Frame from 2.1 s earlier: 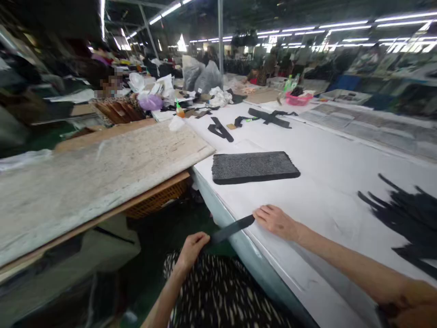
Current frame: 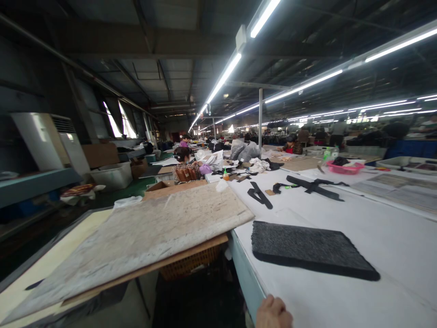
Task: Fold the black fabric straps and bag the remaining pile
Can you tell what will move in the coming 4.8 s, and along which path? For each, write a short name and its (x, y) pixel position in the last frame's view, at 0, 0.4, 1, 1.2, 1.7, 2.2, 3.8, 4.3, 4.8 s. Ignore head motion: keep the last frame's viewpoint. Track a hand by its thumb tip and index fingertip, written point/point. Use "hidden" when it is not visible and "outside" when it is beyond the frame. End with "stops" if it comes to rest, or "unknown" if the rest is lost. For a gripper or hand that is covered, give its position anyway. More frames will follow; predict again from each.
black fabric strap: hidden hidden hidden hidden (320, 268) (322, 267) hidden (354, 305) (351, 317)
left hand: (283, 315)/(286, 327) outside (279, 306)/(290, 317) (285, 304)/(294, 304) (276, 285)/(284, 273) (275, 283)/(284, 271) (271, 263)/(279, 257) (293, 279)/(296, 292) (283, 299)/(289, 301)

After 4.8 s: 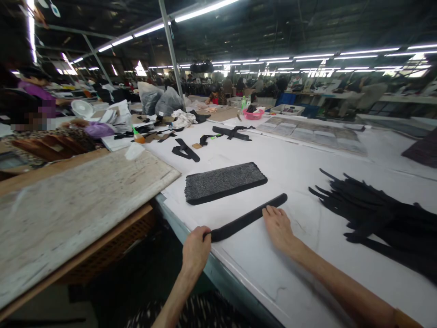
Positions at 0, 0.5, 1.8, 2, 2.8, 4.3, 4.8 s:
black fabric strap: (247, 219) (252, 216) (251, 217) (250, 218) (250, 219) (236, 236) (227, 245)
left hand: (206, 236)/(211, 234) (213, 235)/(218, 236) (206, 243)/(213, 244) (206, 247)/(213, 245) (190, 251)/(198, 248) (194, 261)/(194, 268) (187, 273)/(186, 280)
right hand: (270, 217)/(261, 213) (270, 210)/(264, 210) (224, 233)/(225, 235) (224, 234)/(223, 235) (225, 234)/(217, 236) (229, 238)/(223, 241) (232, 237)/(227, 239)

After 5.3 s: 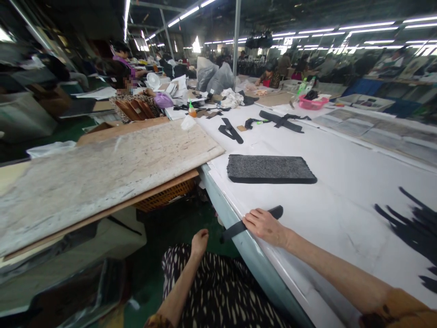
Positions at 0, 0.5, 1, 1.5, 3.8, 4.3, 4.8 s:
black fabric strap: (247, 224) (246, 224) (239, 227) (228, 232) hidden hidden hidden
right hand: (249, 221)/(246, 222) (253, 219)/(251, 221) (261, 216)/(258, 218) (259, 218)/(256, 220) unknown

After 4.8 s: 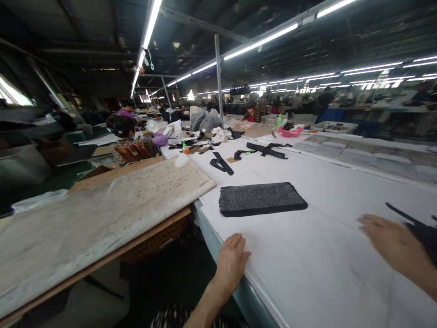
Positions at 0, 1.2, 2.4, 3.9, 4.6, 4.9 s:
stack of black fabric straps: (261, 199) (261, 199) (261, 199) (252, 202) (256, 200) (261, 201)
left hand: (244, 250)/(245, 241) (241, 250)/(238, 238) (241, 247)/(237, 236) unknown

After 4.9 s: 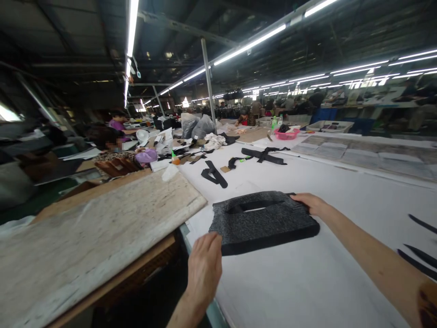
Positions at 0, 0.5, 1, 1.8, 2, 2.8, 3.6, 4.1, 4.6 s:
stack of black fabric straps: (263, 221) (260, 222) (252, 235) (247, 235) (245, 234) (249, 237) stops
left hand: (216, 244)/(223, 236) (211, 213)/(215, 202) (203, 221)/(206, 215) (200, 215)/(201, 214) unknown
right hand: (288, 198)/(290, 199) (292, 196)/(293, 197) (287, 202)/(290, 201) (297, 258)/(278, 247) (294, 254)/(277, 244) (231, 266)/(229, 269) (231, 253)/(226, 256) unknown

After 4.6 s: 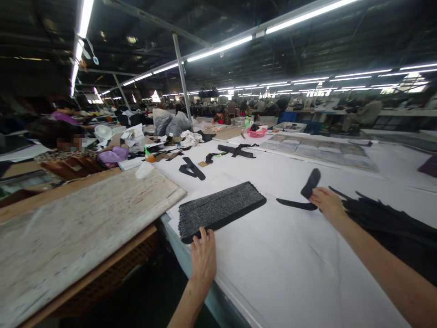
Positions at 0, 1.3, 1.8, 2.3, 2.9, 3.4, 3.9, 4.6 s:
left hand: (202, 246)/(210, 231) (207, 267)/(212, 257) (206, 267)/(212, 260) (205, 267)/(209, 261) (203, 263)/(211, 261) (205, 262)/(212, 261) (205, 267)/(209, 270) (199, 278)/(212, 267)

